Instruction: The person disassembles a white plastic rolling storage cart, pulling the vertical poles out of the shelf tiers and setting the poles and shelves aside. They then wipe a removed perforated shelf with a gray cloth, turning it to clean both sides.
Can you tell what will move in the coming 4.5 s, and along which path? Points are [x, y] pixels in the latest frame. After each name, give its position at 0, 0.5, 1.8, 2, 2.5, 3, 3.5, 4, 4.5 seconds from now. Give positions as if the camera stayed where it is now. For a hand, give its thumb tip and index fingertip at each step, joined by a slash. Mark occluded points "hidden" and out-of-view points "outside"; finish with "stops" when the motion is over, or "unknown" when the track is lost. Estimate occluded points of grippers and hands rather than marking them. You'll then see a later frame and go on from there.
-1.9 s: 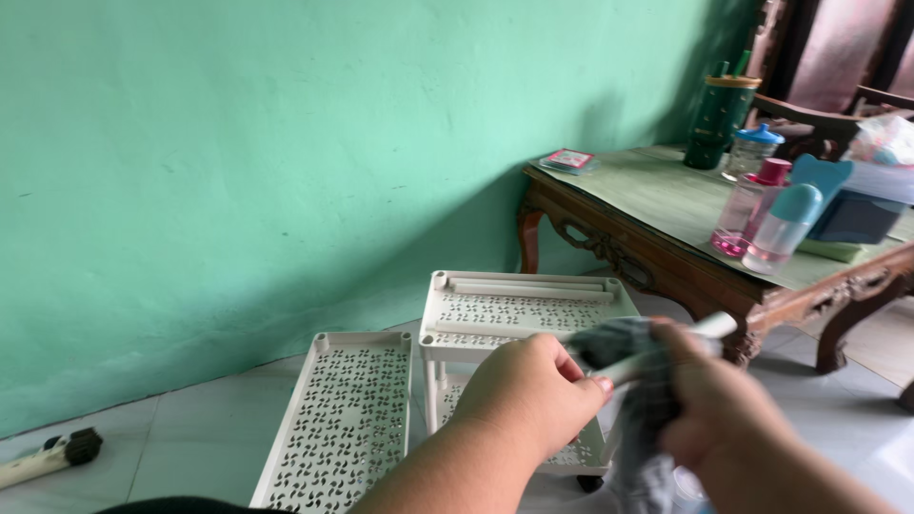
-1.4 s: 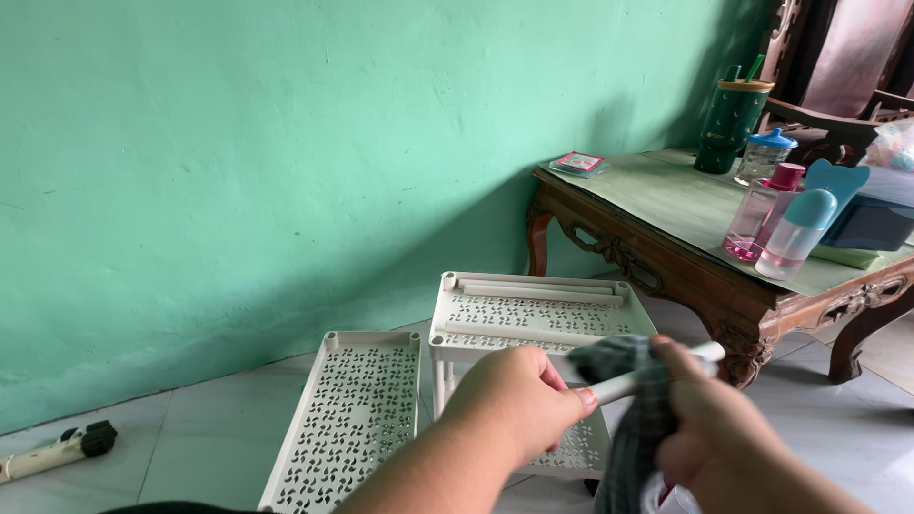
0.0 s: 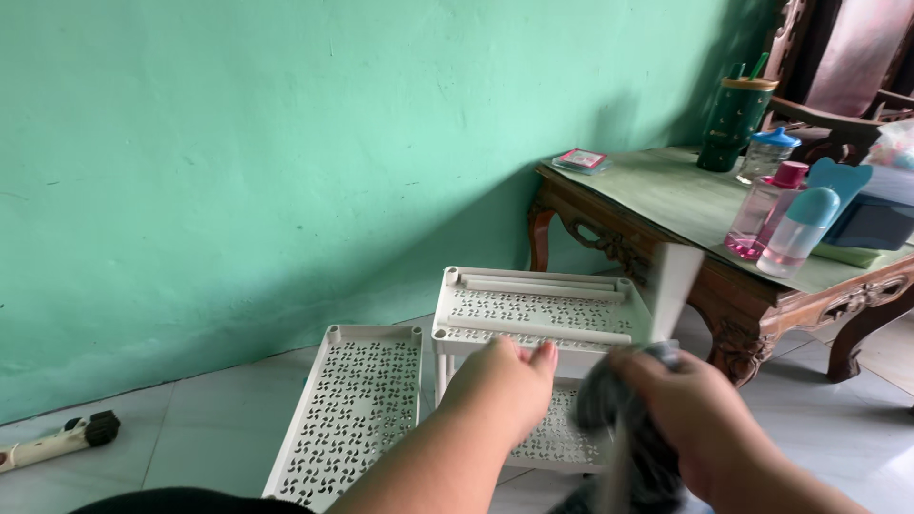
gray checked cloth: [628, 428] [586, 460] [623, 432] [623, 451] [632, 427] [620, 386] [628, 389] [658, 362] [659, 368]
white plastic pole: [643, 371] [528, 340] [605, 366] [524, 329] [540, 311] [635, 324] [651, 329] [656, 333] [661, 340]
left hand: [550, 347]/[522, 371] [521, 302]/[533, 300] [585, 312]/[605, 321] [515, 284]/[531, 289] [523, 274]/[538, 286] [609, 335]/[603, 319] [609, 381]/[584, 402] [613, 373]/[589, 375] [602, 375]/[580, 390]
right hand: [618, 351]/[605, 367] [546, 417]/[547, 426] [581, 385]/[595, 393] [559, 421]/[594, 416] [582, 401]/[614, 389] [686, 312]/[647, 317] [625, 321]/[614, 336] [691, 297]/[674, 316] [698, 291]/[685, 311]

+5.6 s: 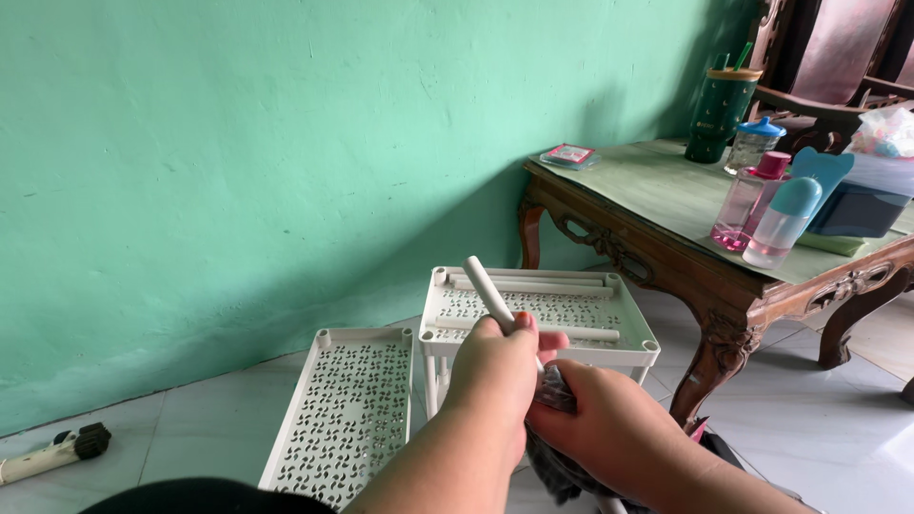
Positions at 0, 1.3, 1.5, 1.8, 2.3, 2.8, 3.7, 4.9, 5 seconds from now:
gray checked cloth: [560, 435] [599, 446] [597, 452] [603, 394] [367, 355] [397, 365] stops
white rolling storage cart: [540, 347] [540, 347] [540, 347] [540, 347] [540, 347] [540, 347] [540, 347] [549, 308] [546, 308]
white plastic pole: [540, 374] [564, 372] [504, 337] [383, 273] [280, 271] [391, 274] [669, 200] [694, 245] [688, 241]
white plastic pole: [543, 331] [543, 331] [543, 331] [543, 331] [543, 331] [543, 331] [520, 301] [504, 286] [504, 286]
left hand: [530, 312]/[540, 322] [547, 322]/[572, 338] [483, 291]/[499, 301] [362, 220]/[370, 226] [222, 234]/[234, 244] [380, 245]/[382, 246] [479, 305]/[418, 286] [550, 346]/[564, 345] [549, 346]/[564, 344]
right hand: [530, 415]/[557, 409] [552, 398]/[551, 418] [554, 427]/[584, 423] [599, 358]/[595, 358] [422, 325]/[416, 313] [549, 317]/[538, 312] [643, 283]/[642, 275] [643, 327]/[640, 321] [639, 327]/[636, 318]

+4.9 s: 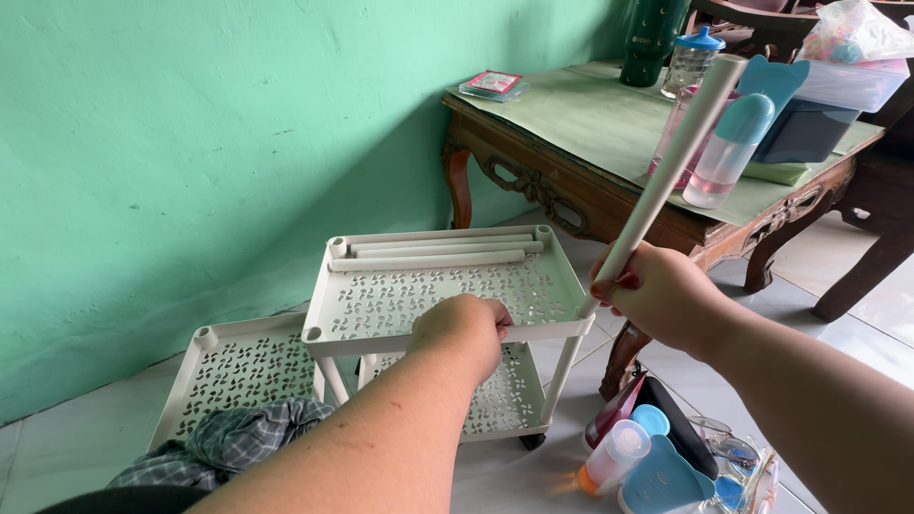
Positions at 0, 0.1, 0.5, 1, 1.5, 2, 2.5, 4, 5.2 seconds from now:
white plastic pole: [663, 183] [656, 177] [632, 192] [624, 188] [626, 186] [625, 182] [625, 178] [622, 180] [594, 145]
left hand: [488, 331]/[507, 327] [487, 332]/[508, 325] [483, 338]/[511, 336] [505, 289]/[500, 296] [498, 283]/[488, 283] [513, 290]/[486, 261] [518, 288]/[486, 261] [511, 285]/[482, 265] [403, 391]/[408, 401]
right hand: [602, 292]/[598, 284] [598, 293]/[594, 281] [594, 292]/[594, 279] [572, 228]/[589, 221] [575, 213]/[597, 232] [554, 252]/[579, 250] [570, 225]/[582, 226] [570, 212]/[598, 220] [433, 310]/[405, 275]

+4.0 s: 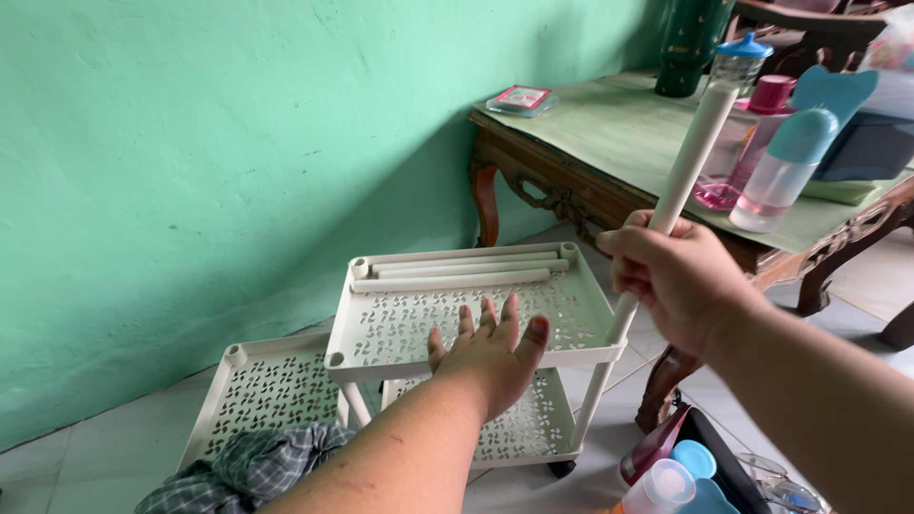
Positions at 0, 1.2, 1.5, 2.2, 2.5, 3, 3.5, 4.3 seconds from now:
white rolling storage cart: [474, 350] [497, 363] [497, 366] [499, 366] [502, 365] [495, 354] stops
white plastic pole: [670, 211] [638, 178] stops
white plastic pole: [451, 280] [451, 280] [481, 328] [526, 212] [484, 239] [441, 259] [438, 262] [439, 251]
left hand: [544, 318]/[511, 292] [429, 429]/[434, 438] [428, 430]/[428, 435] [422, 405]/[425, 398] [406, 406]/[422, 395] [404, 403]/[415, 380] [374, 414]/[394, 348] [424, 373]/[434, 357]
right hand: [607, 239]/[639, 248] [460, 341]/[430, 303] [447, 365]/[433, 337] [473, 288]/[470, 294] [438, 314]/[440, 329] [421, 363]/[410, 353] [404, 353]/[411, 320] [522, 376]/[503, 317]

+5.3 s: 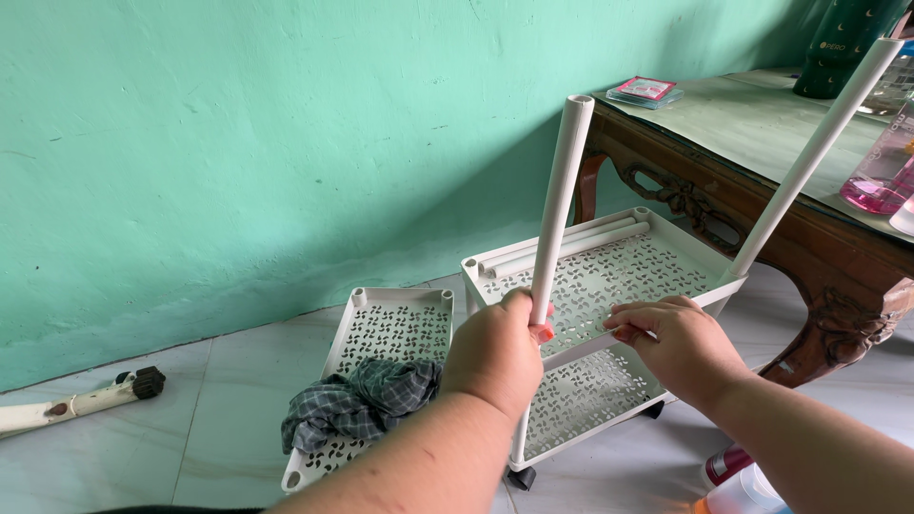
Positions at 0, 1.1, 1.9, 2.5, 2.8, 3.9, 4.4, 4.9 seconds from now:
white rolling storage cart: [597, 326] [608, 330] [611, 324] [609, 334] [600, 330] [590, 311] [596, 301] [596, 305]
white plastic pole: [554, 221] [785, 241] [845, 223] [781, 143] stops
white plastic pole: [560, 244] [560, 244] [560, 244] [560, 244] [618, 297] [880, 235] [884, 231] [869, 234]
left hand: [537, 329]/[542, 317] [557, 367]/[552, 352] [674, 417]/[630, 406] [566, 339]/[586, 359] [627, 370]/[614, 360] [645, 339]/[627, 333] [621, 314]/[634, 322] [626, 328]/[637, 334]
right hand: [614, 333]/[610, 327] [692, 311]/[680, 301] [755, 258]/[779, 272] [717, 349]/[763, 416] [664, 335]/[659, 314] [740, 344]/[745, 318] [744, 280]/[752, 261] [740, 262]/[761, 277]

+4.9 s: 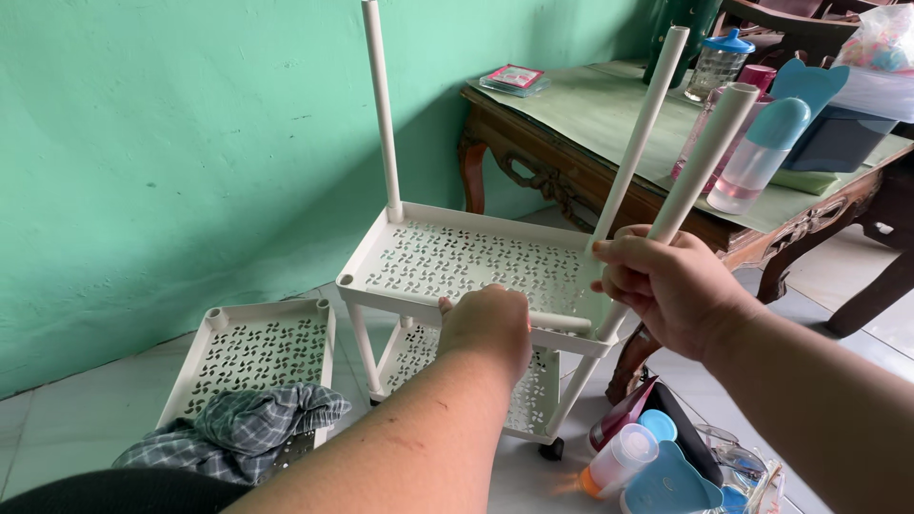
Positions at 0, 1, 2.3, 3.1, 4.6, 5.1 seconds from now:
white rolling storage cart: [478, 307] [486, 310] [497, 320] [519, 321] stops
white plastic pole: [673, 211] [679, 206] [692, 208] stops
white plastic pole: [478, 310] [478, 310] [497, 305] [432, 188] [392, 196] [395, 195]
left hand: [508, 327]/[520, 332] [500, 295]/[480, 252] [416, 332]/[375, 293] [415, 364]/[394, 301] [467, 281]/[416, 275] [454, 292]/[426, 292]
right hand: [600, 251]/[617, 263] [630, 232]/[623, 249] [586, 310]/[570, 298] [419, 318]/[419, 297] [474, 348]/[489, 280] [471, 355]/[486, 285]

